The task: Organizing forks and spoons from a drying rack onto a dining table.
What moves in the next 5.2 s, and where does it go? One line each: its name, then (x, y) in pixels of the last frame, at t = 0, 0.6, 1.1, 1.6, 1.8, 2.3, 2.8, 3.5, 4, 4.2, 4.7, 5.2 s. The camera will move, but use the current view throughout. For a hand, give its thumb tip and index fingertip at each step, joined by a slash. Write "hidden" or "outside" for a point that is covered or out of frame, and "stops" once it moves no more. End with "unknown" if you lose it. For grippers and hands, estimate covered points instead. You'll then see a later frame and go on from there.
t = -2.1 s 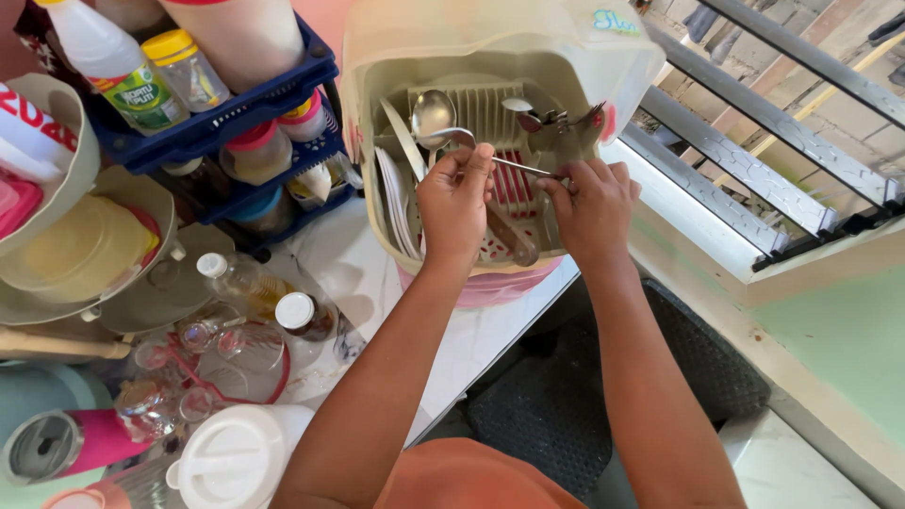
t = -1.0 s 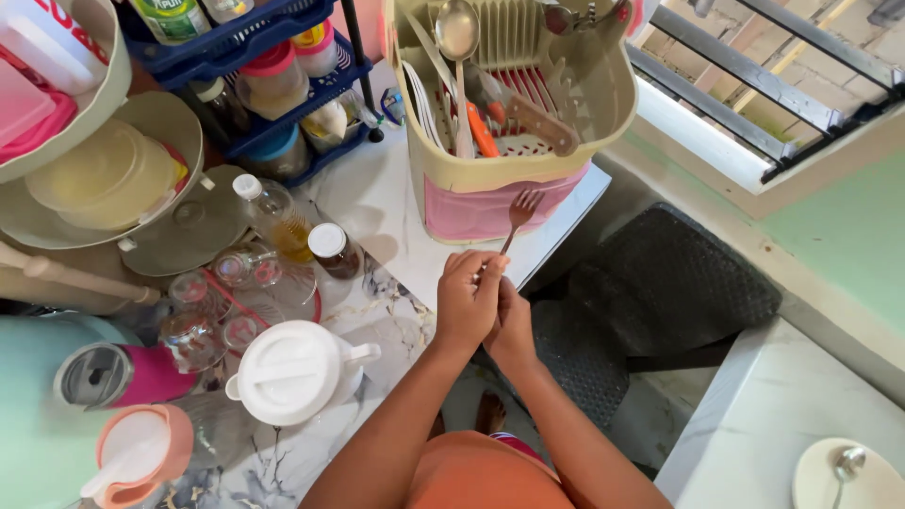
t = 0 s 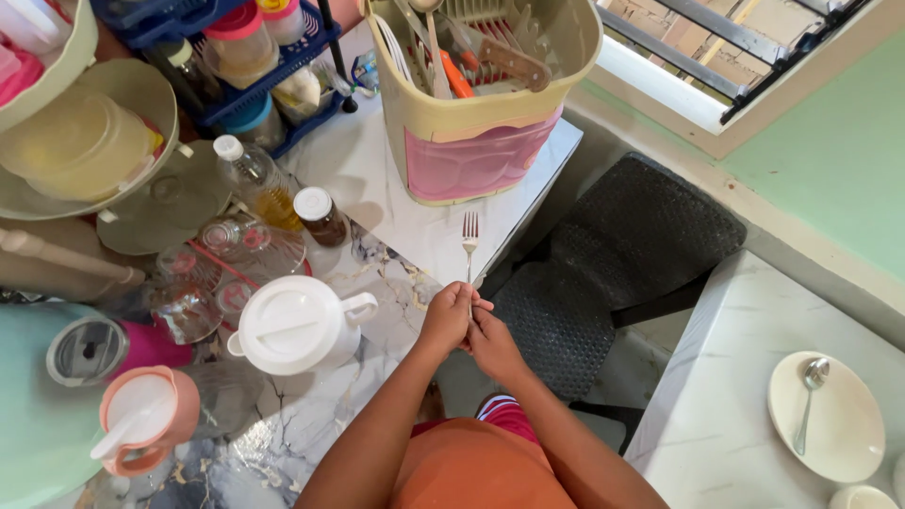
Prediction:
silver metal fork: (470, 269) (477, 353) (462, 460) outside outside outside outside outside outside outside outside outside
left hand: (466, 284)/(475, 299) (478, 374)/(488, 385) (468, 482)/(477, 493) outside outside outside outside outside outside outside outside outside
right hand: (466, 319)/(457, 324) (483, 408)/(474, 419) outside outside outside outside outside outside outside outside outside outside

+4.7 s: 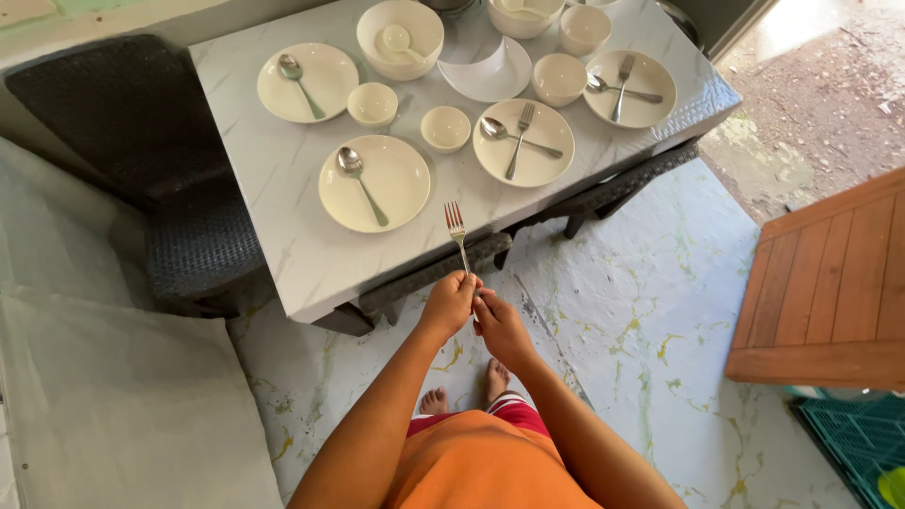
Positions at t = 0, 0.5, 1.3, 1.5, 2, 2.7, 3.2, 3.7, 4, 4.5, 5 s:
silver metal fork: (464, 256) (455, 207) (372, 176) (371, 169) (360, 161) (351, 159) (347, 157) (348, 150) (347, 147) (348, 150) (379, 135)
silver metal spoon: (362, 185) (362, 185) (362, 185) (362, 185) (362, 185) (377, 169) (376, 166) (380, 161) (378, 163) (373, 158) (361, 142)
left hand: (473, 275)/(480, 289) (466, 222)/(475, 235) (381, 188)/(391, 198) (378, 184)/(388, 193) (365, 171)/(373, 178) (357, 165)/(364, 169) (352, 164)/(361, 167) (353, 156)/(361, 161) (353, 154)/(360, 159) (351, 159)/(358, 160) (376, 152)/(375, 148)
right hand: (475, 299)/(469, 313) (473, 241)/(470, 257) (398, 200)/(401, 211) (390, 203)/(394, 211) (380, 196)/(382, 203) (373, 173)/(383, 165) (384, 173)/(387, 165) (404, 164)/(397, 157) (406, 149)/(400, 153) (396, 154)/(395, 145) (375, 133)/(381, 145)

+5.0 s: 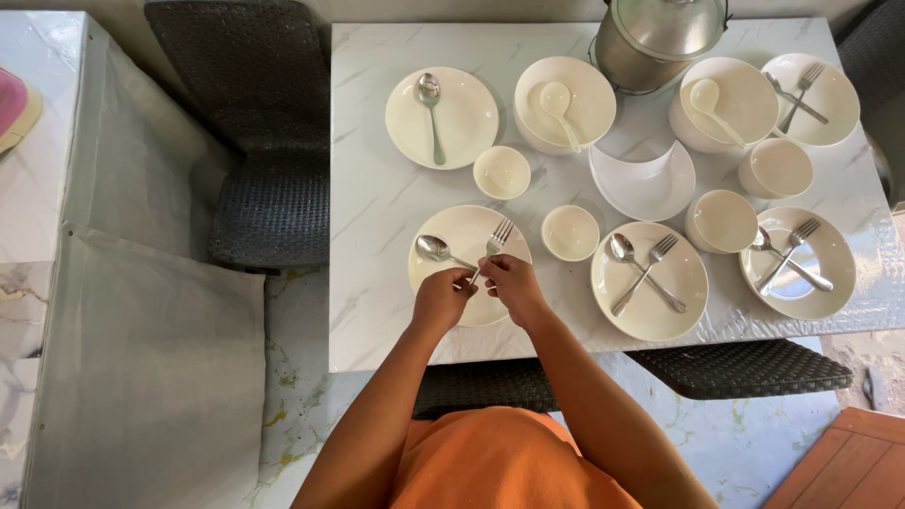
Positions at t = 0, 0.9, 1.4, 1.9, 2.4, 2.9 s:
left hand: (475, 287)/(474, 276) (461, 276)/(464, 270) (460, 276)/(467, 271) (466, 280)/(465, 271) (465, 279)/(468, 272) (468, 299)/(465, 292)
right hand: (481, 261)/(481, 270) (491, 282)/(499, 279) (494, 286)/(503, 287) (496, 287)/(505, 289) (496, 289)/(505, 291) (504, 300)/(515, 298)

